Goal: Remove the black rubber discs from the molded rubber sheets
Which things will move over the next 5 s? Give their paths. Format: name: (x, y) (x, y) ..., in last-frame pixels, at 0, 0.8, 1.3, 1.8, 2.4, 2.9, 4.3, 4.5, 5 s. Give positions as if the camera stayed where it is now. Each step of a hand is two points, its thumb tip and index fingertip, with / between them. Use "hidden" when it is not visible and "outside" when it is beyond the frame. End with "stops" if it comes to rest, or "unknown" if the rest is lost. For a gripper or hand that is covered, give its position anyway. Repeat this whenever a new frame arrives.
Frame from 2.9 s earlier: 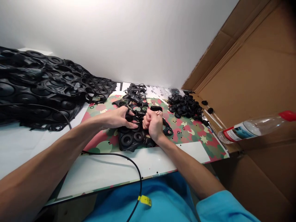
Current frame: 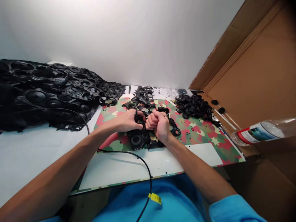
small black molded rubber sheet: (145, 135) (146, 134) (148, 134) (142, 133) (143, 135) (151, 134) (154, 132) stops
small metal tweezers: hidden hidden hidden hidden hidden hidden (162, 137) (162, 135) (162, 127)
left hand: (142, 127)/(143, 123) (142, 128)/(143, 122) (142, 128)/(143, 122) (137, 127)/(137, 123) (138, 127)/(137, 123) (147, 131)/(144, 125) (155, 140)/(150, 134) (155, 139)/(148, 131) (156, 140)/(150, 130)
right hand: (151, 109)/(160, 123) (151, 109)/(159, 124) (145, 111)/(155, 123) (147, 110)/(156, 122) (145, 109)/(154, 121) (166, 114)/(162, 116) (164, 136)/(164, 142) (164, 134)/(164, 138) (164, 126)/(164, 130)

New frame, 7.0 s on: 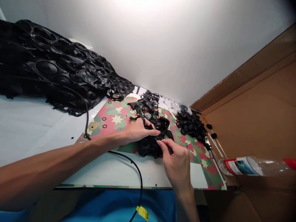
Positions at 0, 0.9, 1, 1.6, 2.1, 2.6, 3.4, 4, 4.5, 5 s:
small black molded rubber sheet: hidden (155, 132) (155, 134) (154, 136) (154, 138) (153, 135) (160, 136) (156, 131) (162, 134) (161, 137)
small metal tweezers: (158, 141) (175, 150) (181, 150) (203, 120) (161, 140) (158, 142) (161, 138) (160, 131) (164, 127) (164, 135)
black rubber disc: hidden hidden hidden hidden (149, 128) (149, 128) (153, 126) (149, 122) (155, 126) (154, 124)
right hand: (160, 142)/(159, 146) (178, 153)/(177, 151) (183, 153)/(182, 151) (203, 119)/(202, 124) (163, 141)/(160, 147) (160, 142)/(158, 149) (164, 136)/(159, 143) (163, 131)/(163, 140) (167, 129)/(167, 136) (166, 134)/(164, 141)

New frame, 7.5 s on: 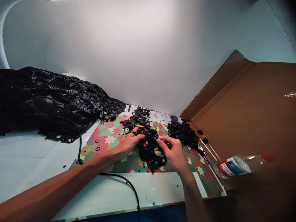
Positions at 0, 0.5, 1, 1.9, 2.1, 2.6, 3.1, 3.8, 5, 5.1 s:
small metal tweezers: (158, 140) (153, 140) (155, 139) (158, 136) (159, 139) (154, 146) (164, 154) (171, 140) (155, 146) (156, 145)
black rubber disc: hidden hidden hidden hidden hidden hidden (160, 150) (169, 140) hidden hidden
left hand: (146, 135)/(145, 132) (149, 141)/(146, 134) (151, 140)/(149, 136) (152, 150)/(153, 147) (150, 148)/(154, 143) (152, 140)/(152, 143) (144, 126)/(143, 132) (151, 146)/(145, 141) (150, 136)/(147, 133) (151, 136)/(147, 133)
right hand: (158, 139)/(156, 142) (153, 139)/(152, 148) (155, 138)/(153, 144) (160, 136)/(160, 139) (158, 138)/(158, 143) (155, 145)/(154, 149) (166, 155)/(164, 156) (171, 143)/(170, 143) (157, 145)/(157, 156) (157, 145)/(156, 153)

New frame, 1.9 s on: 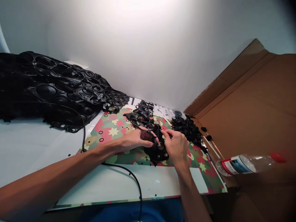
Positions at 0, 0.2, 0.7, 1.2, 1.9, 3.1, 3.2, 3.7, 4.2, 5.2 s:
small metal tweezers: (162, 131) (163, 134) (158, 141) (167, 150) (175, 136) (159, 141) (159, 140) (159, 141) (159, 140) (160, 135)
black rubber disc: hidden hidden hidden (163, 145) (173, 136) hidden hidden hidden hidden hidden
left hand: (156, 145)/(157, 142) (154, 143)/(158, 138) (156, 135)/(156, 138) (148, 121)/(147, 126) (155, 141)/(148, 135) (155, 131)/(151, 127) (155, 131)/(151, 127) (155, 133)/(151, 128) (156, 141)/(153, 129) (155, 147)/(156, 132)
right hand: (164, 131)/(164, 135) (162, 133)/(162, 138) (159, 140)/(157, 144) (169, 151)/(167, 152) (175, 139)/(174, 138) (161, 141)/(161, 151) (161, 140)/(159, 148) (160, 141)/(159, 150) (162, 139)/(160, 143) (163, 135)/(161, 140)

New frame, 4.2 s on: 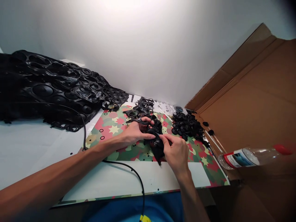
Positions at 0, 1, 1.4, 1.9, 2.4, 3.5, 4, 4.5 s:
small metal tweezers: (160, 136) (160, 130) (169, 134) (157, 135) (152, 140) (164, 157) (169, 169) (165, 146)
right hand: (162, 134)/(160, 138) (164, 130)/(162, 135) (169, 133)/(166, 138) (159, 136)/(157, 142) (153, 139)/(154, 145) (167, 160)/(169, 157) (170, 172)/(169, 169) (166, 146)/(166, 148)

